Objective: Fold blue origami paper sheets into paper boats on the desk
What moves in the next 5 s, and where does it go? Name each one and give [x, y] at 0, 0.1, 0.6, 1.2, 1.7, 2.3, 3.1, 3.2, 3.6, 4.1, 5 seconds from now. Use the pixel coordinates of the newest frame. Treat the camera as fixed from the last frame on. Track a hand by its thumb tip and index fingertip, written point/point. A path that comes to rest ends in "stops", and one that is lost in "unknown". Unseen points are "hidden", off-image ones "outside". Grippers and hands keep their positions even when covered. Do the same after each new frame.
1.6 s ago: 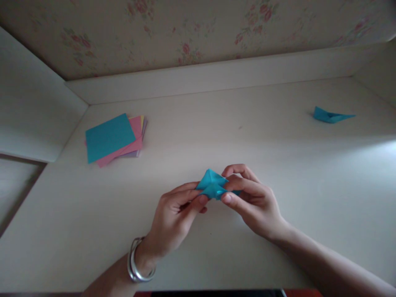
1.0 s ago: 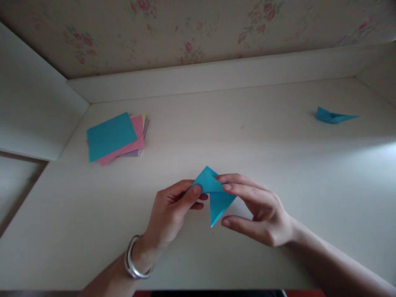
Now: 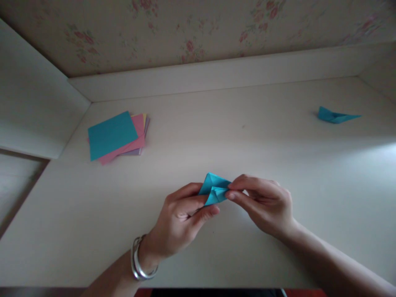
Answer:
blue folded origami paper: [214, 189] [214, 190] [218, 207] [211, 191] [211, 192] [210, 185] [212, 197] [213, 199] [218, 200] [217, 196] [223, 200]
left hand: [219, 211]/[225, 201] [221, 212]/[225, 203] [205, 213]/[219, 206] [216, 204]/[219, 206] [212, 203]/[219, 200] [210, 192]/[211, 206] [208, 190]/[209, 188] [208, 189]/[210, 189] [212, 195]/[215, 190] [209, 195]/[215, 185] [216, 207]/[221, 209]
right hand: [224, 195]/[227, 192] [222, 195]/[225, 192] [233, 210]/[224, 200] [224, 199]/[222, 201] [220, 203]/[219, 202] [221, 190]/[220, 194] [220, 190]/[224, 176] [221, 187]/[224, 176] [223, 178]/[224, 176] [218, 181]/[217, 187] [218, 184]/[212, 182]

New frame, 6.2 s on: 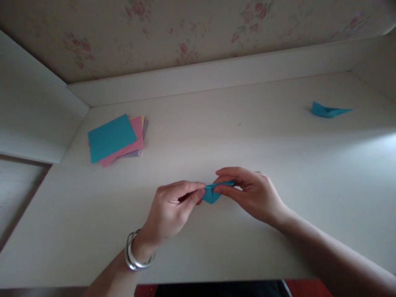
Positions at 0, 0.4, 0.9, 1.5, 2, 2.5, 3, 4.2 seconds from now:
blue folded origami paper: [212, 192] [210, 202] [208, 201] [210, 205] [203, 178] [206, 180] [201, 176] [204, 181]
left hand: [203, 191]/[208, 188] [212, 196]/[215, 190] [201, 192]/[206, 197] [207, 195]/[210, 201] [197, 181]/[197, 177] [206, 184]/[205, 173] [205, 183]/[201, 164] [205, 189]/[204, 166]
right hand: [214, 187]/[213, 175] [214, 188]/[213, 189] [216, 186]/[215, 190] [212, 190]/[214, 203] [211, 183]/[215, 192] [211, 188]/[205, 179] [212, 187]/[203, 174] [216, 191]/[198, 175]

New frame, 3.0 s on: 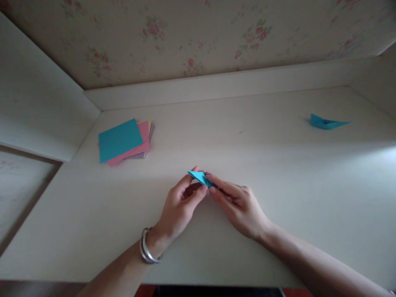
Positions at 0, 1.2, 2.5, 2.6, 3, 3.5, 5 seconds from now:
blue folded origami paper: [202, 179] [205, 184] [213, 189] [211, 186] [209, 185] [211, 193] [214, 185]
left hand: [206, 186]/[203, 168] [206, 191]/[205, 170] [206, 187]/[212, 181] [206, 186]/[211, 179] [200, 182]/[206, 182] [202, 189]/[207, 178] [215, 194]/[214, 194]
right hand: [212, 190]/[204, 177] [216, 194]/[200, 178] [219, 198]/[211, 210] [217, 204]/[209, 210] [211, 199]/[202, 199] [209, 215]/[207, 203] [221, 175]/[217, 183]

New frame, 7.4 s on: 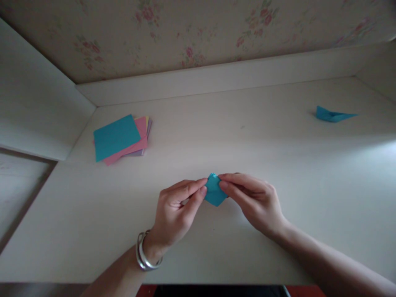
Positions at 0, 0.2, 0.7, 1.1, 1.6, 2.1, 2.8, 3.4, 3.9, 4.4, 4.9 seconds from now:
blue folded origami paper: [215, 191] [215, 193] [215, 200] [225, 195] [212, 187] [213, 195] [216, 195] [217, 203] [215, 187] [212, 187] [213, 184]
left hand: [204, 192]/[213, 183] [206, 191]/[216, 182] [211, 192]/[215, 185] [213, 206]/[224, 191] [205, 191]/[211, 192] [209, 192]/[213, 184] [214, 200]/[218, 186] [214, 203]/[216, 189] [211, 196]/[217, 189] [212, 199]/[209, 176] [209, 190]/[212, 178]
right hand: [221, 185]/[216, 182] [218, 185]/[213, 182] [215, 186]/[211, 186] [219, 179]/[220, 181] [221, 186]/[219, 195] [218, 194]/[208, 192] [219, 191]/[217, 193] [223, 204]/[219, 195] [223, 193]/[220, 184] [219, 200]/[210, 197] [218, 184]/[209, 183]

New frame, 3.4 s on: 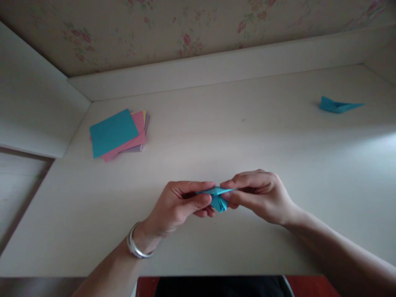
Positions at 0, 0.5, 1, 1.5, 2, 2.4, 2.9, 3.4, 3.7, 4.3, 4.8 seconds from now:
blue folded origami paper: [217, 197] [216, 182] [212, 181] [213, 179] [213, 182] [209, 195] [206, 186] [212, 183] [212, 182] [213, 183] [204, 188]
left hand: [214, 198]/[216, 183] [211, 191]/[218, 183] [213, 193]/[210, 170] [209, 184]/[212, 172] [212, 183]/[212, 172] [213, 184]/[213, 178] [205, 176]/[202, 175] [207, 183]/[211, 174] [217, 194]/[213, 171] [208, 194]/[215, 170] [209, 190]/[213, 177]
right hand: [224, 198]/[220, 190] [224, 187]/[221, 178] [219, 194]/[211, 192] [219, 178]/[209, 177] [217, 180]/[209, 175] [212, 186]/[205, 185] [210, 190]/[206, 184] [216, 185]/[212, 183] [219, 188]/[211, 183] [221, 191]/[213, 184] [214, 205]/[209, 195]

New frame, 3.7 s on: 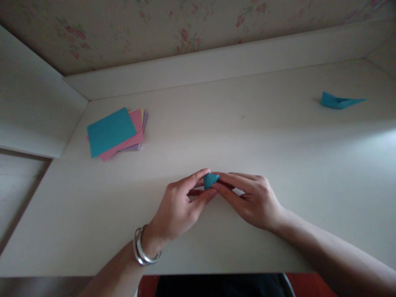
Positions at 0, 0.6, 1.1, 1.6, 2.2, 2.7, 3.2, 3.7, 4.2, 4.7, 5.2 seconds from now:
blue folded origami paper: [210, 181] [211, 181] [203, 187] [201, 187] [211, 189] [215, 186] [213, 183] [212, 186] [209, 190] [214, 174] [210, 177]
left hand: [216, 193]/[212, 170] [207, 192]/[214, 169] [207, 188]/[211, 176] [205, 187]/[210, 176] [209, 192]/[217, 176] [213, 196]/[215, 172] [219, 200]/[212, 172] [221, 197]/[213, 176] [210, 187]/[212, 191] [202, 180]/[203, 172] [201, 184]/[202, 171]
right hand: [218, 187]/[210, 182] [220, 190]/[212, 183] [212, 203]/[208, 194] [210, 201]/[207, 193] [225, 192]/[215, 185] [224, 187]/[217, 182] [220, 189]/[214, 189] [216, 182]/[212, 189] [215, 186]/[210, 193] [219, 185]/[216, 171] [219, 188]/[213, 180]

